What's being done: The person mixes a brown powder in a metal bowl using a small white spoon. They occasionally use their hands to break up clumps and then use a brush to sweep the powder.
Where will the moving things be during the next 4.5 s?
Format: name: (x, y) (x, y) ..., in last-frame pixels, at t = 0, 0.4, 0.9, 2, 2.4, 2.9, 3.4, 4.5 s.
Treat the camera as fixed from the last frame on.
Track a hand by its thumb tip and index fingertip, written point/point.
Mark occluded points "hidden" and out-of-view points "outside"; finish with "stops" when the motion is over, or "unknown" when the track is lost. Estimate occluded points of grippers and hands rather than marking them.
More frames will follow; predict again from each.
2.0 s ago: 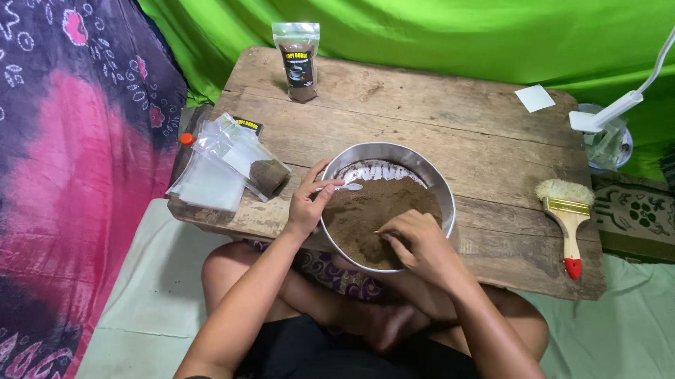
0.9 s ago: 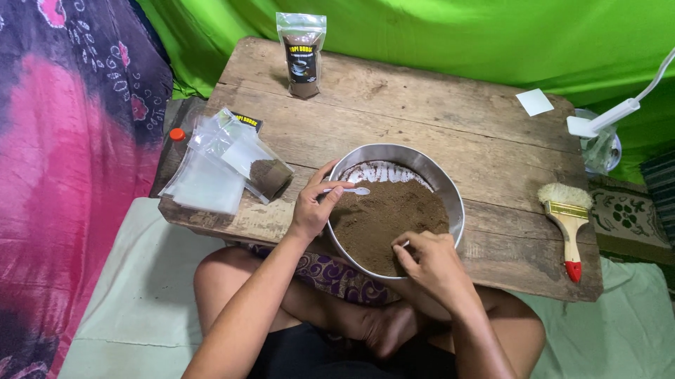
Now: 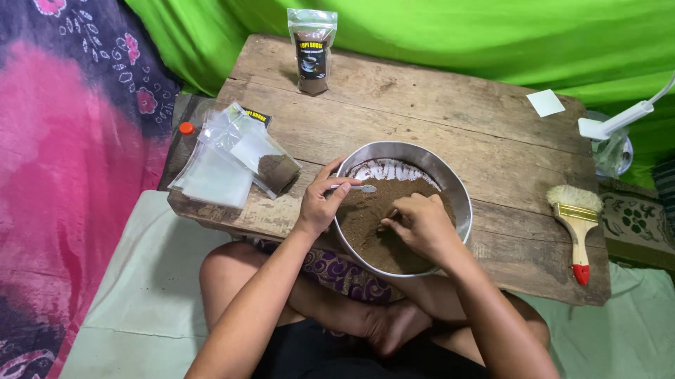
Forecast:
small white plastic spoon: (388, 219) (358, 219) (415, 204) (378, 218) (443, 214) (414, 235) (408, 240) (421, 215)
right hand: (387, 224)/(389, 219) (362, 227)/(363, 230) (421, 209)/(414, 204) (378, 223)/(379, 227) (442, 215)/(441, 211) (411, 240)/(415, 243) (403, 246)/(404, 247) (423, 216)/(421, 215)

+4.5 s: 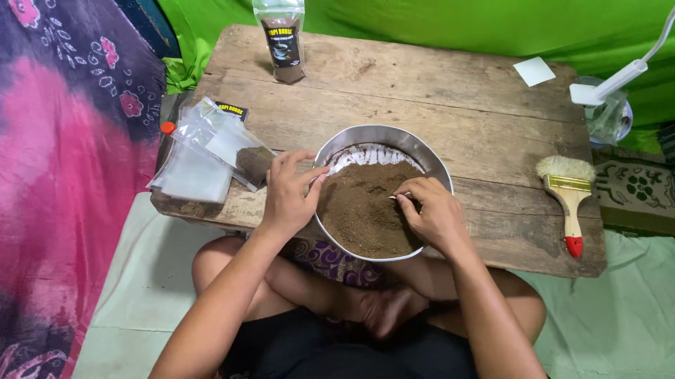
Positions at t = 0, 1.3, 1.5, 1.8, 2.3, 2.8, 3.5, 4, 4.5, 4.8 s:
small white plastic spoon: (327, 172) hidden hidden hidden hidden hidden hidden hidden hidden (342, 171)
left hand: (323, 178)/(327, 172) (365, 218)/(367, 217) (352, 223)/(350, 229) (339, 217)/(340, 218) (340, 214)/(340, 218) (368, 222)/(370, 225) (369, 200)/(372, 206) (346, 225)/(345, 226) (358, 210)/(358, 211) (345, 172)/(353, 165)

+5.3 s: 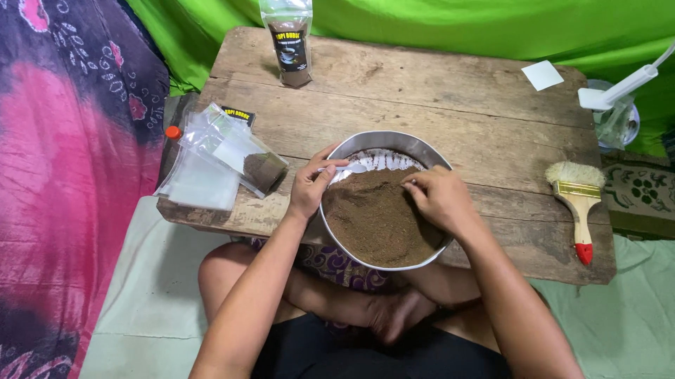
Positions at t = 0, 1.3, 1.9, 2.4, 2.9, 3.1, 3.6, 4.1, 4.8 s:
small white plastic spoon: (407, 184) (408, 227) (384, 216) (360, 215) (379, 189) (354, 209) (396, 231) (413, 225) (361, 245)
right hand: (407, 186)/(406, 184) (403, 230)/(403, 229) (377, 220)/(375, 218) (370, 223)/(365, 227) (386, 196)/(378, 193) (357, 213)/(350, 210) (409, 232)/(407, 240) (414, 230)/(415, 227) (364, 247)/(365, 243)

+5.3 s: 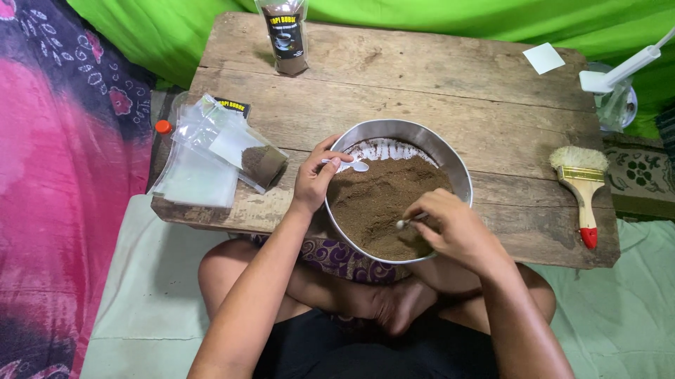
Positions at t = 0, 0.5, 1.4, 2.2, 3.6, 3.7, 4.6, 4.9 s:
small white plastic spoon: (407, 221) (417, 211) (429, 237) hidden (406, 183) (414, 178) (427, 198) hidden
right hand: (412, 220)/(408, 220) (425, 220)/(421, 209) (429, 220)/(431, 226) (421, 205)/(425, 208) (408, 186)/(421, 189) (419, 179)/(425, 182) (436, 204)/(444, 204) (411, 218)/(413, 231)

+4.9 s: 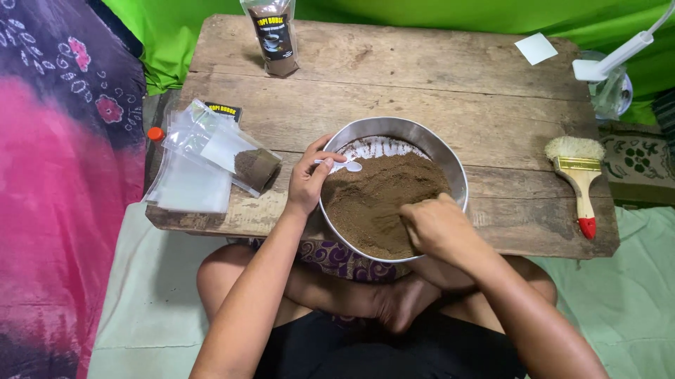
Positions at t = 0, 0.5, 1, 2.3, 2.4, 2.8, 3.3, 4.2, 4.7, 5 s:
small white plastic spoon: hidden hidden hidden (421, 209) (429, 194) hidden hidden (388, 244) (416, 178) (393, 189)
right hand: (406, 218)/(409, 230) (396, 205)/(396, 205) (418, 205)/(420, 205) (437, 205)/(432, 211) (443, 194)/(444, 198) (398, 219)/(403, 228) (351, 210)/(357, 211) (397, 242)/(398, 248) (417, 177)/(424, 182) (396, 162)/(403, 167)

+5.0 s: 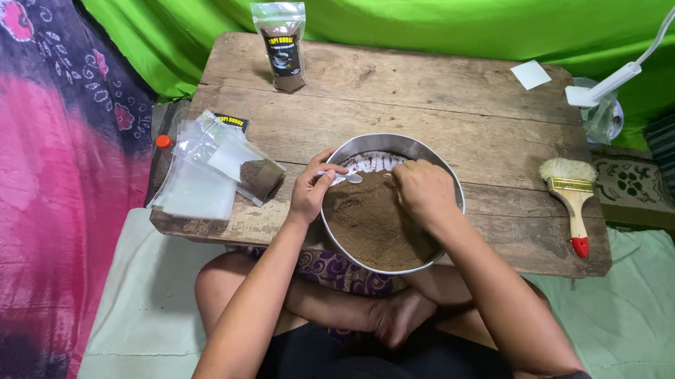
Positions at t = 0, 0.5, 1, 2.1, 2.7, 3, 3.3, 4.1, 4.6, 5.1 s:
small white plastic spoon: (393, 203) (356, 220) (409, 217) (392, 236) (429, 209) (395, 234) (345, 227) (349, 211) (430, 191) (401, 183)
right hand: (397, 177)/(403, 182) (367, 214)/(362, 221) (410, 220)/(420, 222) (395, 236)/(403, 244) (431, 210)/(445, 217) (395, 230)/(400, 236) (351, 226)/(355, 227) (358, 209)/(352, 212) (434, 190)/(443, 190) (402, 180)/(409, 182)

